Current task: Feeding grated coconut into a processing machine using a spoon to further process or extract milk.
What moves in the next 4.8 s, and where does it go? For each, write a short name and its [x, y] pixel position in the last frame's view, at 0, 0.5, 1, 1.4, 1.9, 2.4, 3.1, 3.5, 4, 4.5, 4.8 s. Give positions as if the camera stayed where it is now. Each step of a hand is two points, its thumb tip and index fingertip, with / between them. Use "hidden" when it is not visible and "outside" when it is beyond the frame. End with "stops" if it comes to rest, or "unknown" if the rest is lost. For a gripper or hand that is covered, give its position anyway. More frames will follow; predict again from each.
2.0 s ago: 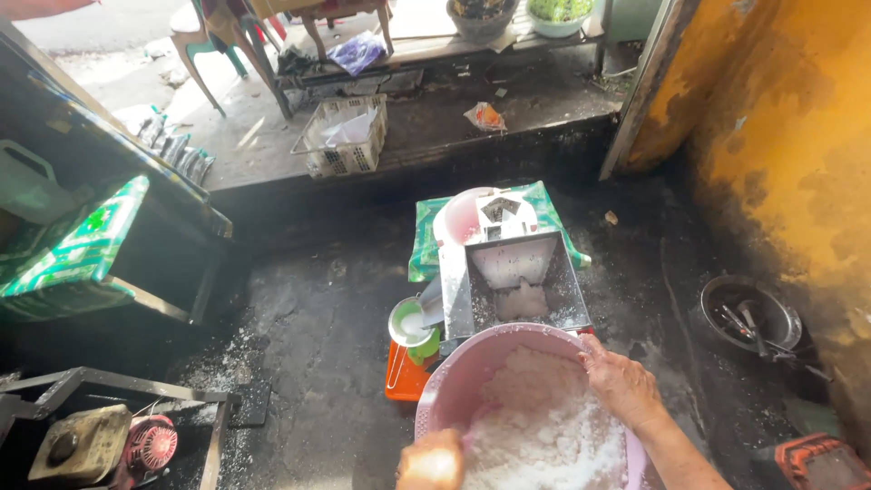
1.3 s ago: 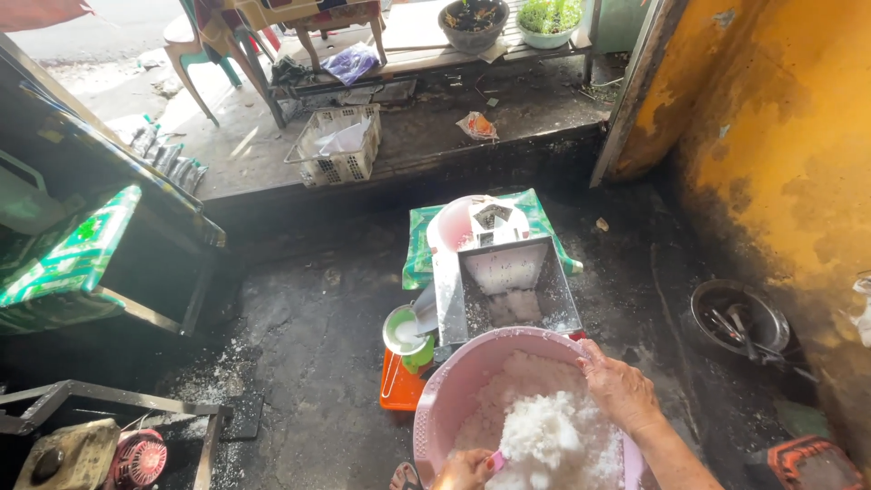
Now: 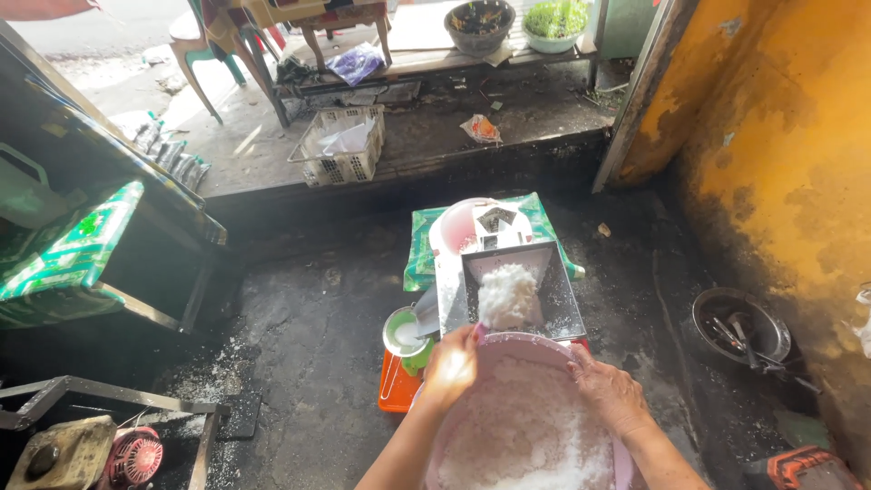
pink plastic spoon: [490, 314] [502, 292] [472, 381] [480, 387] [487, 391] [494, 389] [490, 389] [469, 391] [453, 440] [501, 471] [489, 468]
left hand: [480, 324]/[484, 330] [474, 345]/[482, 308] [419, 445]/[448, 406] [451, 437]/[459, 413] [460, 445]/[464, 417] [466, 441]/[470, 416] [463, 445]/[472, 418] [448, 450]/[449, 411] [465, 446]/[446, 470] [511, 467]/[504, 472] [488, 466]/[483, 469]

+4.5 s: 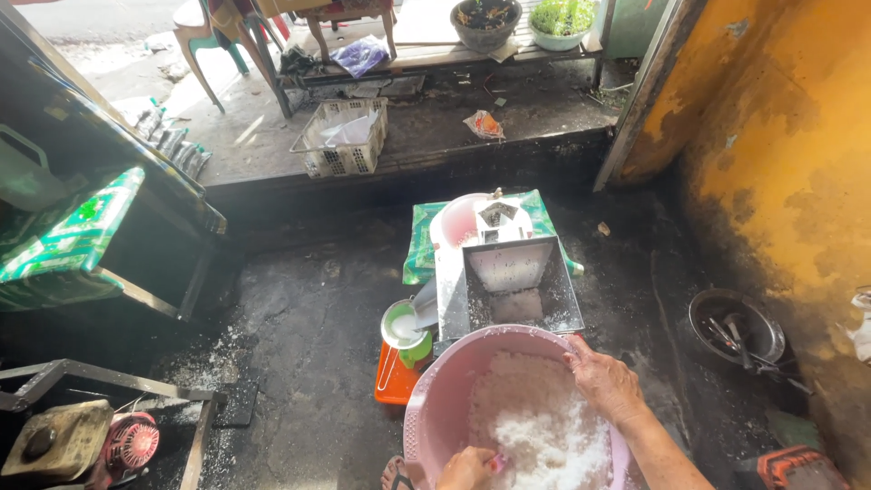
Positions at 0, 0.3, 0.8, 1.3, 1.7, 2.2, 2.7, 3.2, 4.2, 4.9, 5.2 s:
pink plastic spoon: [497, 463] [486, 459] [485, 456] [485, 355] [502, 297] [456, 393] [512, 451] [510, 441] [507, 300] [509, 419] [510, 473]
large pink plastic basin of grated coconut: [517, 421] [518, 421] [515, 442] [518, 444] [516, 436] [516, 443] [527, 444] [543, 445] [534, 438] stops
left hand: [507, 459]/[500, 464] [485, 457]/[480, 460] [468, 466]/[476, 461] [478, 358]/[482, 364] [479, 349]/[486, 317] [423, 461]/[437, 416] [488, 479]/[507, 460] [491, 458]/[505, 451] [475, 351]/[491, 317] [459, 476]/[459, 481] [506, 478]/[512, 474]
right hand: [569, 354]/[568, 337] [571, 355]/[569, 341] [567, 360]/[566, 344] [569, 362]/[567, 346] [572, 361]/[569, 346] [566, 364]/[566, 345] [578, 363]/[579, 344] [597, 367]/[600, 351] [591, 361]/[590, 347] stops

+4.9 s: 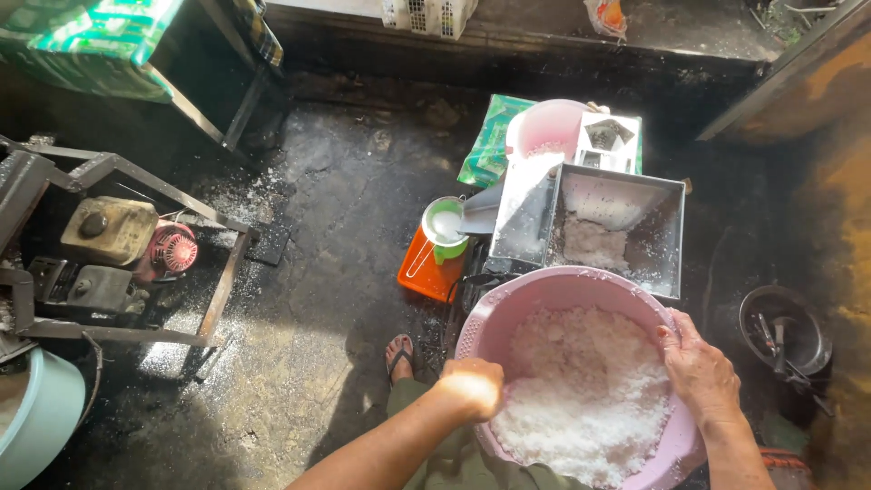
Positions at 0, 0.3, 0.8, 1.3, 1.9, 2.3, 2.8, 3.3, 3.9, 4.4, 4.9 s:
pink plastic spoon: [560, 358] [541, 405] [527, 385] [570, 313] [607, 239] [567, 309] [554, 390] [552, 387] [576, 249] [605, 247] [544, 363]
left hand: [492, 392]/[488, 394] [538, 409]/[541, 405] [507, 383]/[514, 388] [542, 316]/[563, 315] [540, 292]/[574, 262] [516, 343]/[544, 325] [541, 389]/[551, 385] [530, 388]/[529, 391] [554, 262]/[557, 260] [525, 294]/[558, 268] [501, 385]/[504, 395]

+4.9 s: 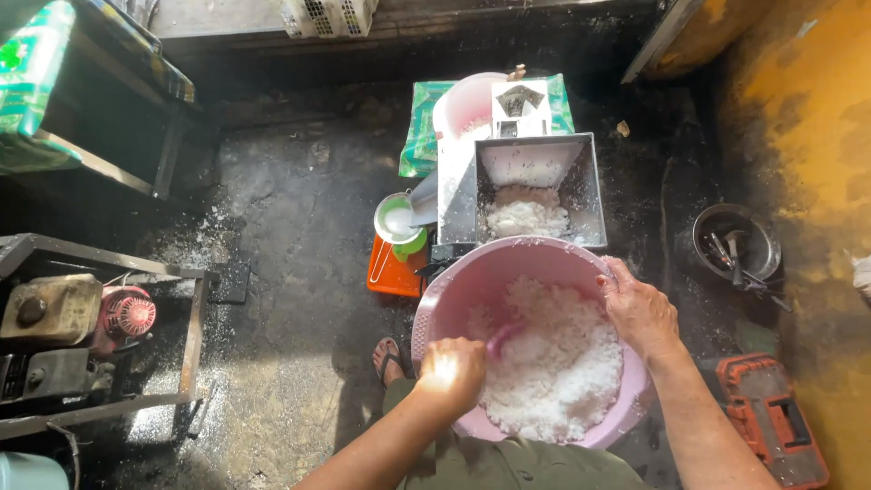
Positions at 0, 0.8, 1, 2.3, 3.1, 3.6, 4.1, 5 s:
pink plastic spoon: [501, 339] [515, 358] [513, 357] [511, 356] [510, 352] [511, 354] [512, 356] [488, 228]
large pink plastic basin of grated coconut: [531, 347] [530, 346] [529, 344] [525, 341] [524, 326] [526, 345] [527, 348] [534, 347]
left hand: [465, 370]/[469, 379] [504, 361]/[505, 366] [503, 360]/[508, 357] [501, 356]/[509, 352] [499, 353]/[507, 354] [503, 354]/[505, 352] [501, 355]/[505, 354] [474, 235]/[475, 233]

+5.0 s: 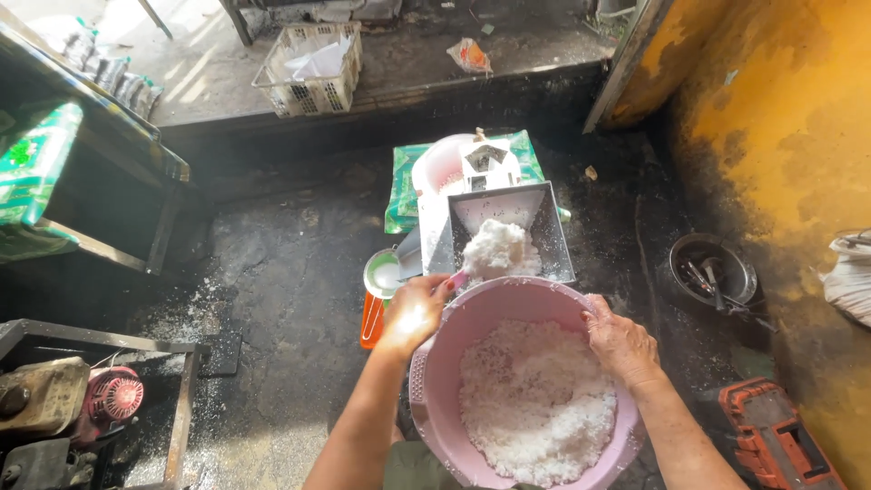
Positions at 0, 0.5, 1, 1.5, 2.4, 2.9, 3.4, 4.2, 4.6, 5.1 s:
pink plastic spoon: [467, 272] [474, 231] [469, 312] [472, 311] [513, 335] [517, 377] [508, 385] [494, 384] [481, 347] [473, 270]
left hand: [454, 280]/[456, 279] [445, 289]/[450, 264] [423, 362]/[448, 334] [432, 354]/[451, 331] [477, 368]/[483, 368] [481, 402]/[485, 393] [484, 413]/[485, 412] [476, 390]/[482, 386] [458, 358]/[463, 354] [458, 284]/[458, 277]
right hand: [589, 315]/[585, 304] [580, 311]/[578, 304] [581, 310]/[580, 301] [586, 310]/[590, 305] [569, 310]/[571, 301] [591, 316]/[594, 303] stops

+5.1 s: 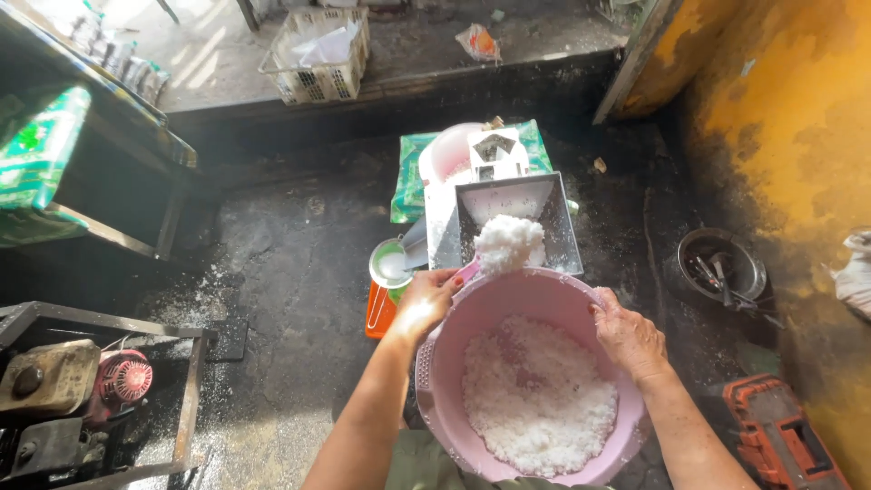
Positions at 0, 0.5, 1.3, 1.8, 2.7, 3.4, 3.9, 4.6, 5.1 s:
pink plastic spoon: [478, 265] [508, 258] hidden hidden [498, 230] hidden hidden [463, 325] [490, 385]
large pink plastic basin of grated coconut: [531, 377] [531, 377] [521, 348] [525, 345] [520, 329] [521, 333] [520, 344] [523, 380] [512, 380]
left hand: [463, 279]/[463, 272] [464, 318]/[482, 289] unknown
right hand: [598, 308]/[595, 296] [594, 306]/[593, 296] [585, 302]/[586, 288] [590, 301]/[590, 288] [595, 304]/[601, 295] [598, 302]/[600, 294] [590, 303]/[591, 299] [588, 309]/[591, 308] [579, 312]/[582, 304]

